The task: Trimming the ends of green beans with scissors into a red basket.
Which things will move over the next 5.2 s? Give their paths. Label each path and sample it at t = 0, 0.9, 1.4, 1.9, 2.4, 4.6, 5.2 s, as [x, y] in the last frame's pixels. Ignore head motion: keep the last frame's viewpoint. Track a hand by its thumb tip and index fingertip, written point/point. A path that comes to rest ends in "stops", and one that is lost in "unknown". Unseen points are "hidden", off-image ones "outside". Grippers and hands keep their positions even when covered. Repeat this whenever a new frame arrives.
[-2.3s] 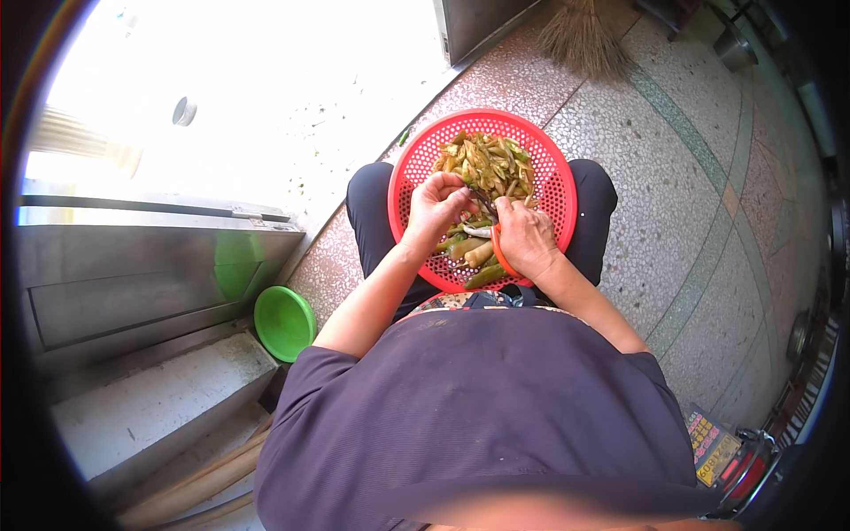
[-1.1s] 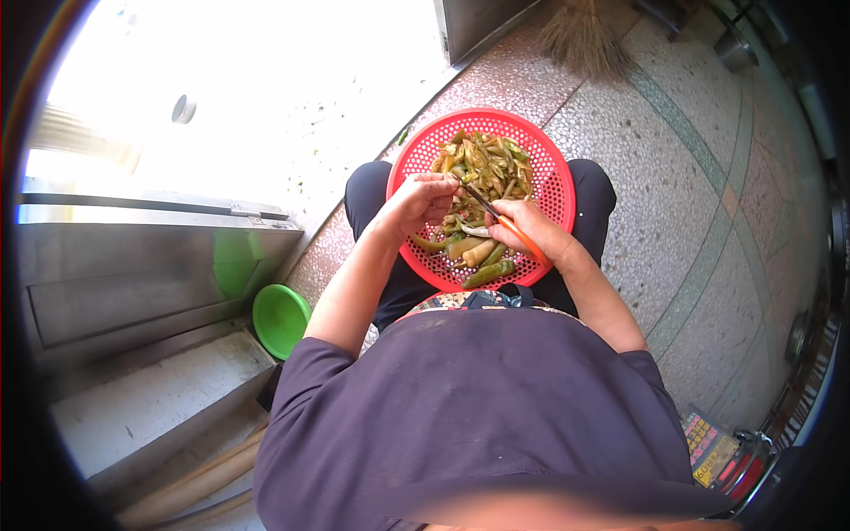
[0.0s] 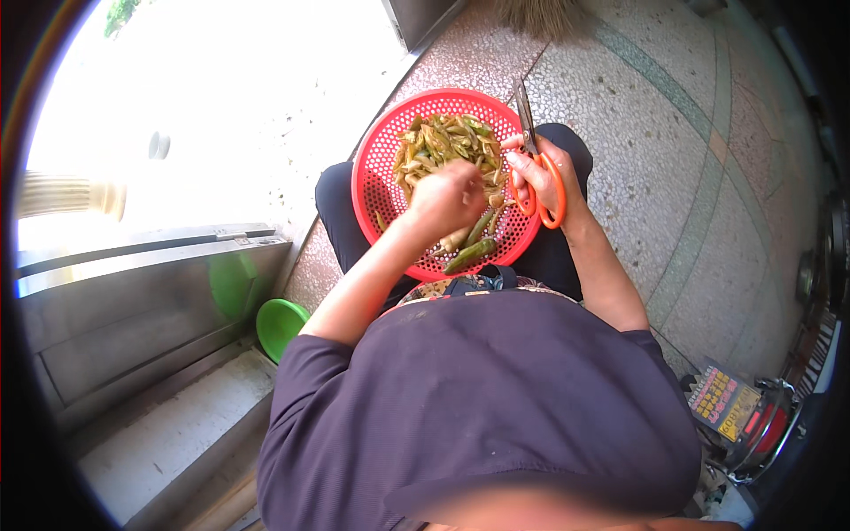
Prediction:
orange-handled scissors: [533, 150] [473, 185] [481, 179] [467, 196] [467, 198] stops
pale green pepper: hidden [453, 179] [440, 159] [446, 185] [448, 182] [439, 178] [428, 169]
left hand: [476, 189]/[476, 184] [456, 204]/[445, 159] [447, 183]/[445, 168] [455, 195]/[440, 171] [457, 193]/[444, 171] [440, 180]/[441, 182] [426, 171]/[428, 171]
right hand: [513, 154]/[506, 148] [470, 185]/[476, 169] [475, 183]/[483, 171] [465, 199]/[475, 179] [466, 200]/[477, 185] [477, 200]/[476, 191] [479, 201]/[478, 189]

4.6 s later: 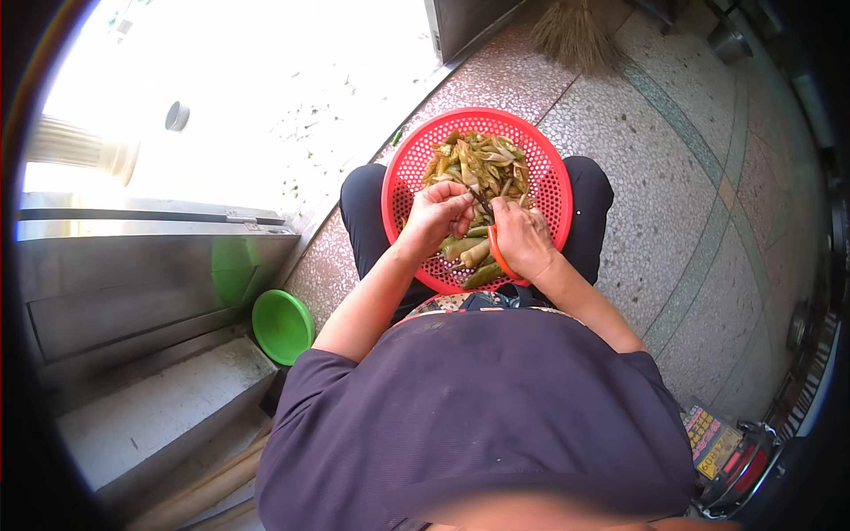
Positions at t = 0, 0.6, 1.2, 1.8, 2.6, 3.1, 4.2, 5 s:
orange-handled scissors: [491, 222] [492, 222] [491, 221] [533, 194] [537, 191] [495, 215] [486, 222] [491, 214]
yellow-green pepper: [464, 246] [464, 246] [464, 246] [464, 246] [488, 241] [468, 185] [466, 197] [450, 185]
left hand: [468, 195]/[468, 198] [455, 185]/[456, 185] [459, 189]/[461, 193] [346, 128]/[329, 109] [485, 243]/[474, 239] [465, 191]/[461, 176] [461, 190]/[461, 179] [451, 198]/[452, 179]
right hand: [499, 220]/[500, 211] [501, 221]/[501, 209] [498, 221]/[499, 211] [526, 198]/[530, 192] [526, 193]/[529, 185] [497, 214]/[501, 203] [495, 221]/[496, 213] [487, 221]/[496, 212]

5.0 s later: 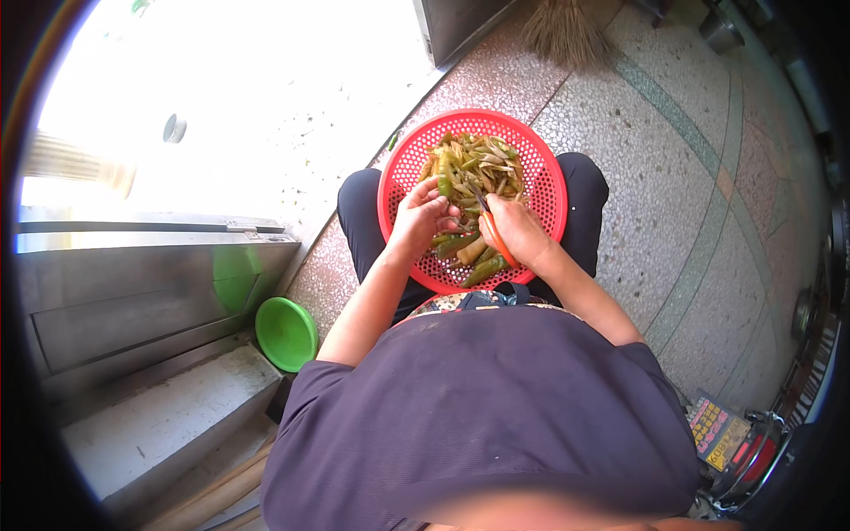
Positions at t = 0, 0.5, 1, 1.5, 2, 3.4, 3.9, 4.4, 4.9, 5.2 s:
orange-handled scissors: [487, 214] [487, 207] [479, 219] [486, 211] [480, 219] [482, 223] [480, 217] [521, 194] [519, 201] [508, 203]
long curved green pepper: [424, 240] [424, 240] [424, 240] [424, 240] [424, 240] [424, 240] [424, 240] [424, 240] [447, 241] [440, 212]
left hand: [447, 200]/[448, 181] [463, 214]/[462, 197] [455, 196]/[455, 190] [440, 194]/[441, 187] [446, 192]/[444, 189] [442, 189]/[445, 193] [441, 190]/[443, 183] [409, 186]/[405, 184] [420, 250]/[415, 249] [409, 220]/[412, 219]
right hand: [484, 220]/[492, 212] [483, 211]/[491, 209] [482, 217]/[489, 203] [485, 217]/[492, 207] [480, 230]/[487, 208] [483, 233]/[490, 217] [481, 224]/[486, 219] [513, 199]/[514, 195] [509, 208]/[510, 201] [489, 206]/[487, 181]

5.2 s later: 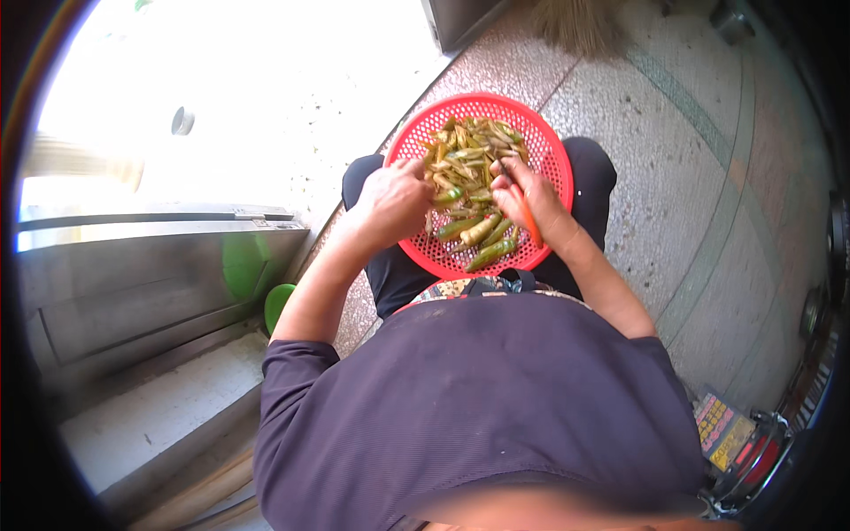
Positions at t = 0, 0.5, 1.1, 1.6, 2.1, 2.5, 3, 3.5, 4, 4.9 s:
orange-handled scissors: [518, 192] [510, 195] [508, 203] [493, 213] [512, 194] [497, 201] stops
long curved green pepper: [444, 196] [461, 187] [444, 150] [471, 162] [458, 173] [474, 192] [467, 174] [470, 183] [468, 182] [467, 176]
left hand: [419, 207]/[422, 206] [454, 171]/[448, 161] [456, 179]/[449, 168] [475, 192]/[473, 182] [462, 184]/[465, 176] [469, 182]/[473, 175] [461, 184]/[470, 172] [467, 199]/[472, 183] [461, 191]/[466, 182] [460, 181]/[464, 177]
right hand: [499, 195]/[498, 169] [492, 204]/[492, 183] [493, 207]/[499, 183] [494, 213]/[498, 199] [509, 198]/[512, 186] [496, 206]/[500, 193] [508, 204]/[509, 187] [502, 205]/[506, 194] [498, 215]/[499, 196] [499, 213]/[501, 197]

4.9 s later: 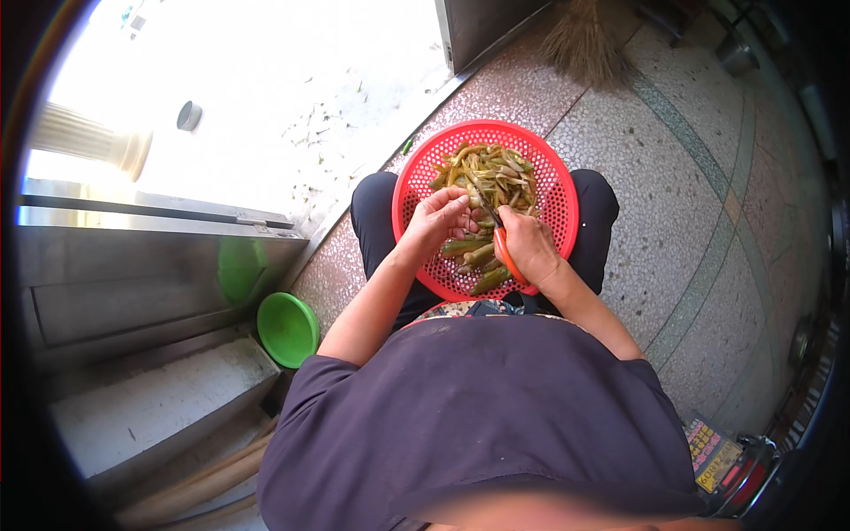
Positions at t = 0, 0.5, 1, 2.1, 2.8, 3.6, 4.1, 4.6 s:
orange-handled scissors: [499, 226] [506, 218] [494, 227] [493, 230] [531, 202] [517, 219] [483, 232] [482, 234]
thick pale yellow pepper: [478, 255] [478, 255] [478, 255] [478, 255] [478, 255] [445, 192] [469, 214] [459, 210]
left hand: [464, 201]/[467, 197] [465, 205]/[468, 202] [465, 194]/[466, 192] [459, 197]/[459, 199] [317, 118]/[283, 105] [448, 222]/[445, 203] [478, 232]/[476, 211] [461, 220]/[462, 210]
right hand: [500, 234]/[503, 219] [504, 226]/[509, 215] [501, 224]/[503, 214] [500, 237]/[502, 221] [524, 207]/[527, 199] [514, 224]/[519, 213] [489, 231]/[494, 222] [489, 235]/[491, 221]

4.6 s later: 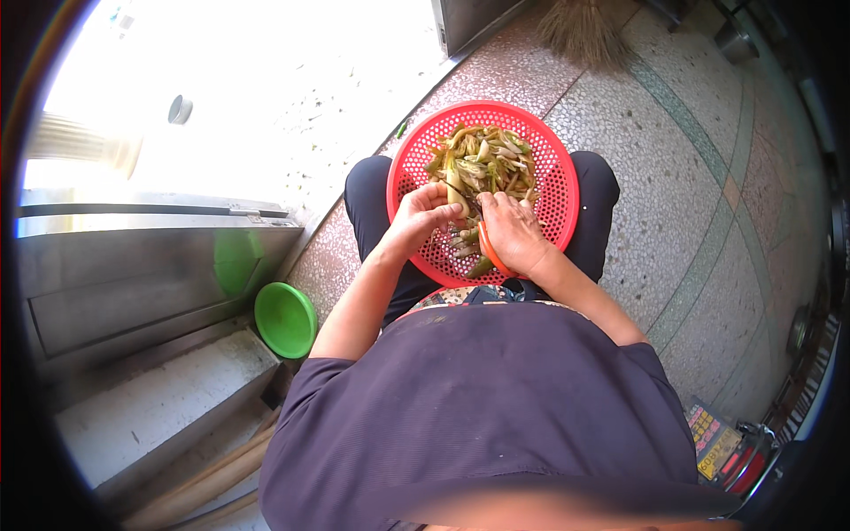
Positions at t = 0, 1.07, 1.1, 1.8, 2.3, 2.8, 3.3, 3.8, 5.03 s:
orange-handled scissors: [479, 218] [481, 222] [481, 222] [487, 209] [483, 214] [482, 211] [487, 207] [498, 214] [529, 176]
thick pale yellow pepper: [456, 194] [452, 181] [452, 181] [446, 176] [452, 171] [456, 169] [463, 174] [445, 169] hidden
left hand: [458, 203]/[458, 194] [451, 191]/[453, 184] [450, 190]/[453, 185] [448, 186]/[453, 172] [450, 184]/[449, 173] [449, 177]/[451, 172] [458, 188]/[463, 188] [441, 175]/[444, 184] [303, 110]/[277, 101]
right hand: [487, 219]/[489, 205] [488, 223]/[491, 214] [488, 224]/[492, 216] [491, 212]/[494, 205] [489, 214]/[494, 202] [490, 213]/[494, 208] [488, 214]/[494, 204] [494, 227]/[494, 218] [512, 186]/[513, 185]

